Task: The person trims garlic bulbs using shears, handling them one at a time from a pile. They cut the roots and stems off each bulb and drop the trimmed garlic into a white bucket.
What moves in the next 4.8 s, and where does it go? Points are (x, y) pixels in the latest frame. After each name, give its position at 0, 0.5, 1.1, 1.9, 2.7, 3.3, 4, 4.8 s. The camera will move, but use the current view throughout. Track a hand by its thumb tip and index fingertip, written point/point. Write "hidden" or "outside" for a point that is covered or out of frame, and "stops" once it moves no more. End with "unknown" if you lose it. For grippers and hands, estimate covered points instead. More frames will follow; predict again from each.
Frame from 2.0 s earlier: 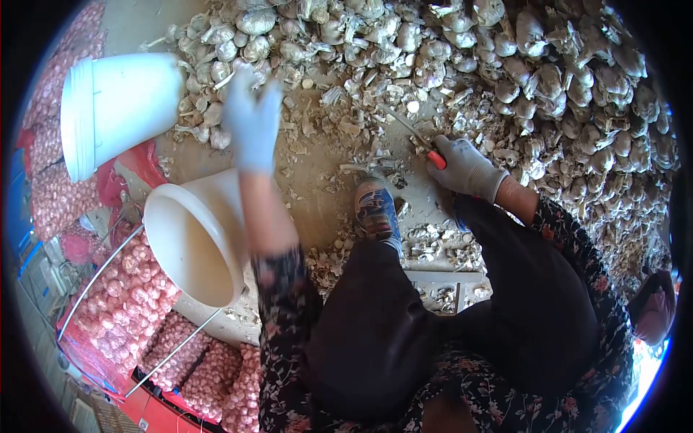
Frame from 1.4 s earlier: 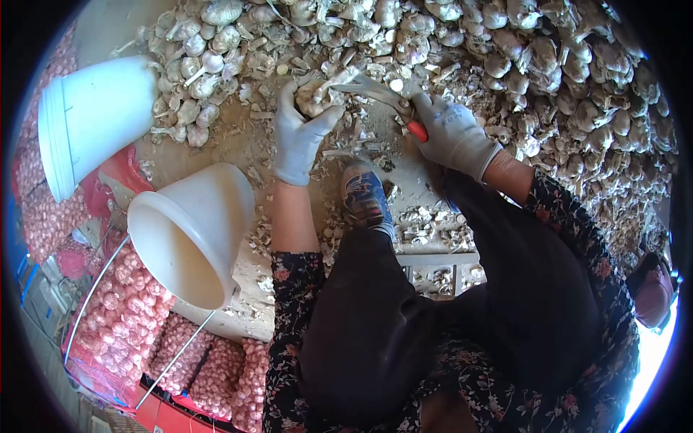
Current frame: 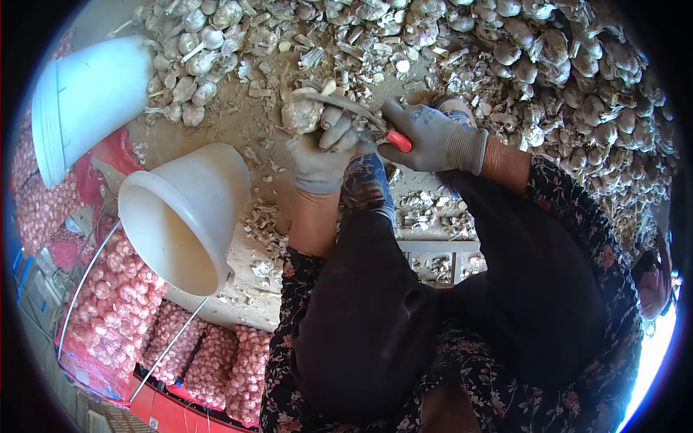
red-handled shears: (374, 122) (394, 108) (405, 89) (378, 109) (388, 109) (391, 111) (396, 120) (398, 114)
pinkish garlic bulb: (193, 114) (193, 114) (213, 108) (321, 106) (308, 107) (325, 106) (292, 147) hidden
brownish garlic bulb: (184, 89) (184, 89) (184, 89) (184, 89) (184, 89) (184, 89) (184, 89) (252, 115)
left hand: (270, 114)/(311, 96) (155, 210)/(129, 217) (225, 100)/(201, 101) (339, 122)/(320, 87) (319, 126)/(294, 82) (350, 117)/(324, 93) (319, 168)/(304, 140) (267, 123)/(254, 109)
right hand: (385, 148)/(388, 113) (399, 137)/(413, 126) (405, 117)/(417, 106) (391, 134)/(396, 104) (404, 127)/(411, 97) (411, 128)/(416, 105) (414, 136)/(419, 115) (417, 138)/(420, 115)

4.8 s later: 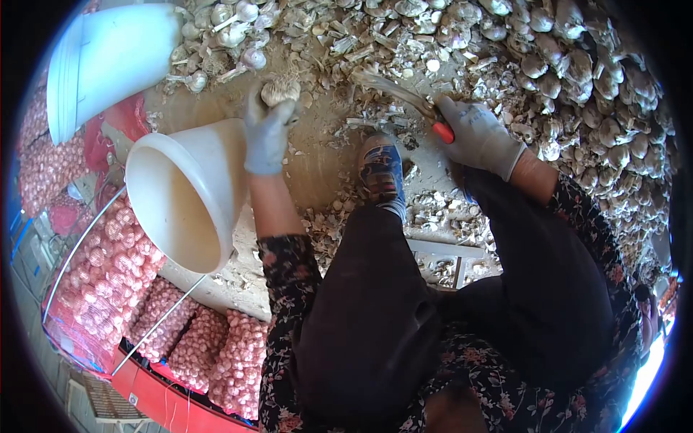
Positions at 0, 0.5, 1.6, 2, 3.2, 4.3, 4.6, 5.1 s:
red-handled shears: (426, 109) (416, 103) (438, 117) (436, 117) (427, 97) (434, 121) (439, 120) (438, 114)
brownish garlic bulb: (280, 90) (344, 77) (353, 93) (327, 114) hidden hidden hidden hidden
purple-white garlic bulb: (253, 58) (253, 58) (253, 58) (253, 58) (357, 82) (355, 80) (269, 110) hidden
left hand: (294, 101)/(282, 86) (374, 95)/(327, 61) (365, 113)/(352, 71) (346, 130)/(310, 87) (381, 100)/(343, 59) (344, 90)/(361, 65) (266, 131)/(267, 100) (240, 41)/(206, 36)
right hand: (442, 135)/(447, 113) (429, 130)/(441, 98) (443, 145)/(450, 119) (441, 141)/(453, 131) (439, 115)/(450, 81) (432, 152)/(435, 128) (438, 147)/(449, 150) (439, 147)/(447, 141)

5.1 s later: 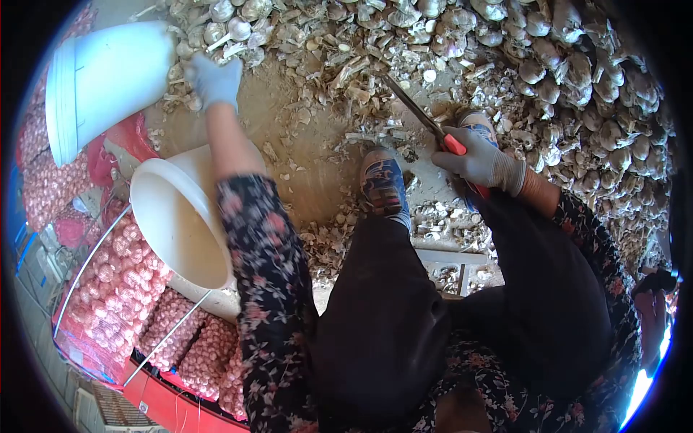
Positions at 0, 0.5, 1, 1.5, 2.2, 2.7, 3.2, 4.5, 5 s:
red-handled shears: (435, 129) (432, 131) (427, 114) (421, 116) (441, 140) (446, 134) (435, 132) stops
white garlic bulb: hidden (310, 85) (342, 99) (360, 107) (334, 104) (180, 211) hidden hidden hidden
purple-white garlic bulb: hidden (268, 78) (268, 78) (268, 78) (268, 78) (268, 78) (272, 74) (339, 127) (347, 126)
left hand: (235, 60)/(200, 56) (322, 93)/(293, 76) (350, 113)/(334, 81) (379, 125)/(359, 94) (344, 120)/(335, 89) (202, 204)/(186, 191) (285, 86)/(275, 57) (342, 136)/(312, 125) (351, 130)/(356, 118)
right hand: (437, 162)/(445, 155) (438, 157)/(451, 142) (439, 136)/(451, 116) (437, 134)/(447, 103) (444, 166)/(448, 152) (442, 160)/(453, 168) (440, 159)/(447, 145) (446, 160)/(454, 147) (451, 152)/(453, 129)

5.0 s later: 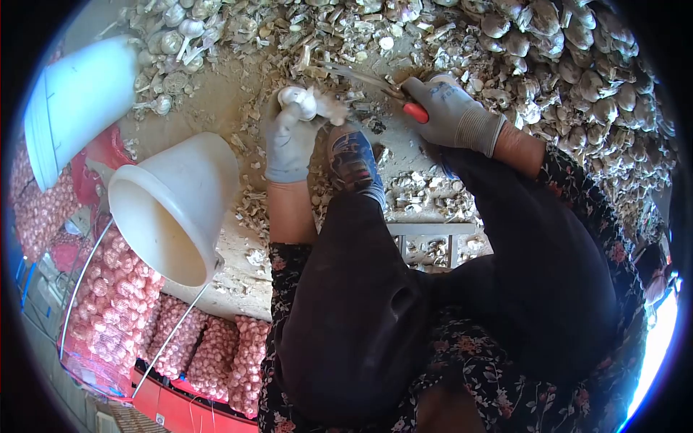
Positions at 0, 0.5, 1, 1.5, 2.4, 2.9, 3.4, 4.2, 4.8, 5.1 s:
red-handled shears: (394, 93) (394, 86) (392, 85) (409, 95) (367, 112) (362, 30) (353, 102) (447, 55) (418, 73) (407, 75)
purple-white garlic bulb: (298, 103) (316, 82) (323, 79) (296, 114) (327, 131) hidden hidden hidden hidden hidden
brown rough garlic bulb: hidden hidden hidden hidden hidden hidden hidden hidden (289, 61) (306, 58)
left hand: (301, 106)/(306, 94) (333, 95)/(318, 61) (350, 96)/(332, 70) (316, 123)/(303, 98) (339, 140)/(321, 128) (153, 173)/(134, 180) (303, 101)/(301, 82) (280, 148)/(278, 142) (306, 70)/(279, 51) (322, 69)/(288, 48)
right hand: (414, 116)/(414, 92) (412, 111)/(417, 81) (410, 105)/(420, 75) (422, 115)/(430, 99) (385, 134)/(391, 112) (381, 47)/(390, 35) (382, 106)/(382, 93) (451, 76)/(462, 68) (433, 92)/(441, 78) (424, 97)/(435, 78)

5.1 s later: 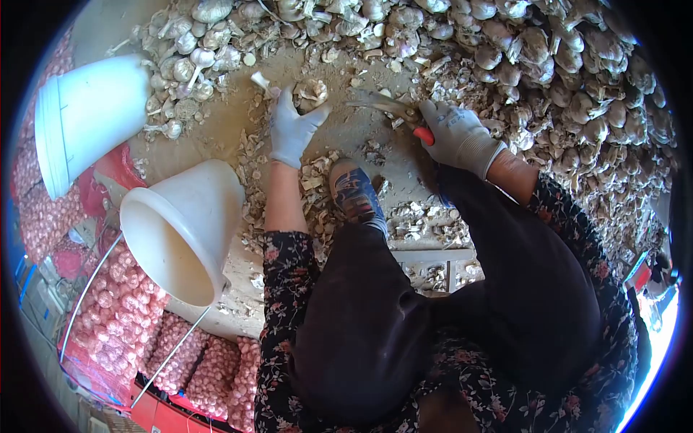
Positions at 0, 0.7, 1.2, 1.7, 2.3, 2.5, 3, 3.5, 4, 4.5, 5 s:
red-handled shears: (405, 111) (398, 110) (381, 106) (371, 103) (396, 125) (403, 122) (392, 116) (401, 119) (405, 127) (414, 122) (414, 119)
brown rough garlic bulb: (311, 94) (319, 115) (309, 114) (321, 108) (292, 110) (282, 112) (313, 92) (332, 102) (333, 115) hidden hidden
left hand: (326, 105)/(294, 83) (333, 125)/(301, 106) (319, 117)/(297, 106) (334, 113)/(313, 99) (313, 121)/(288, 99) (283, 107)/(281, 97) (318, 112)/(307, 77) (362, 113)/(341, 88) (352, 124)/(349, 105) (170, 214)/(143, 218) (315, 195)/(299, 174)
right hand: (420, 133)/(431, 114) (408, 127)/(419, 118) (402, 124)/(407, 106) (393, 117)/(398, 97) (410, 138)/(425, 130) (414, 142)/(427, 129) (404, 145)/(417, 111) (415, 141)/(426, 115) (418, 147)/(425, 130) (424, 142)/(434, 133) (418, 142)/(429, 127)

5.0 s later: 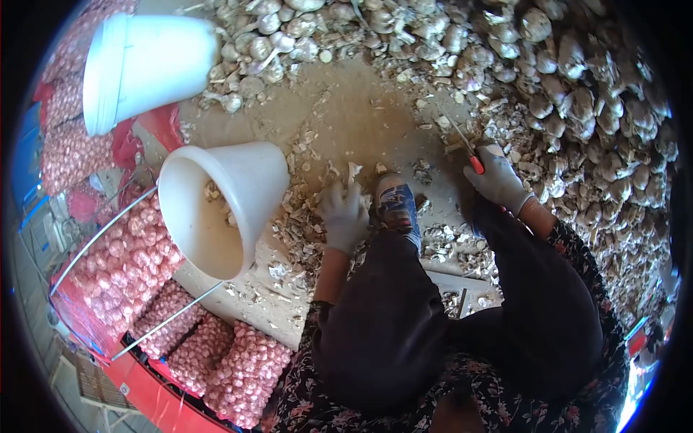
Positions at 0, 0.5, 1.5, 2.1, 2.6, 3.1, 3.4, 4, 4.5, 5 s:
red-handled shears: (468, 149) (483, 141) (484, 139) (490, 139) (490, 137) (492, 135) (497, 138) stops
left hand: (361, 199)/(352, 176) (213, 72)/(206, 90) (308, 50)/(301, 55) (228, 3)/(224, 13) (264, 27)/(263, 28) (373, 90)/(355, 67) (291, 33)/(300, 36) (350, 74)/(343, 65) (243, 51)/(236, 48) (236, 59)/(215, 60)
right hand: (468, 170)/(479, 159) (481, 163)/(492, 157) (482, 161)/(492, 155) (486, 158)/(492, 152) (486, 159)/(494, 157) stops

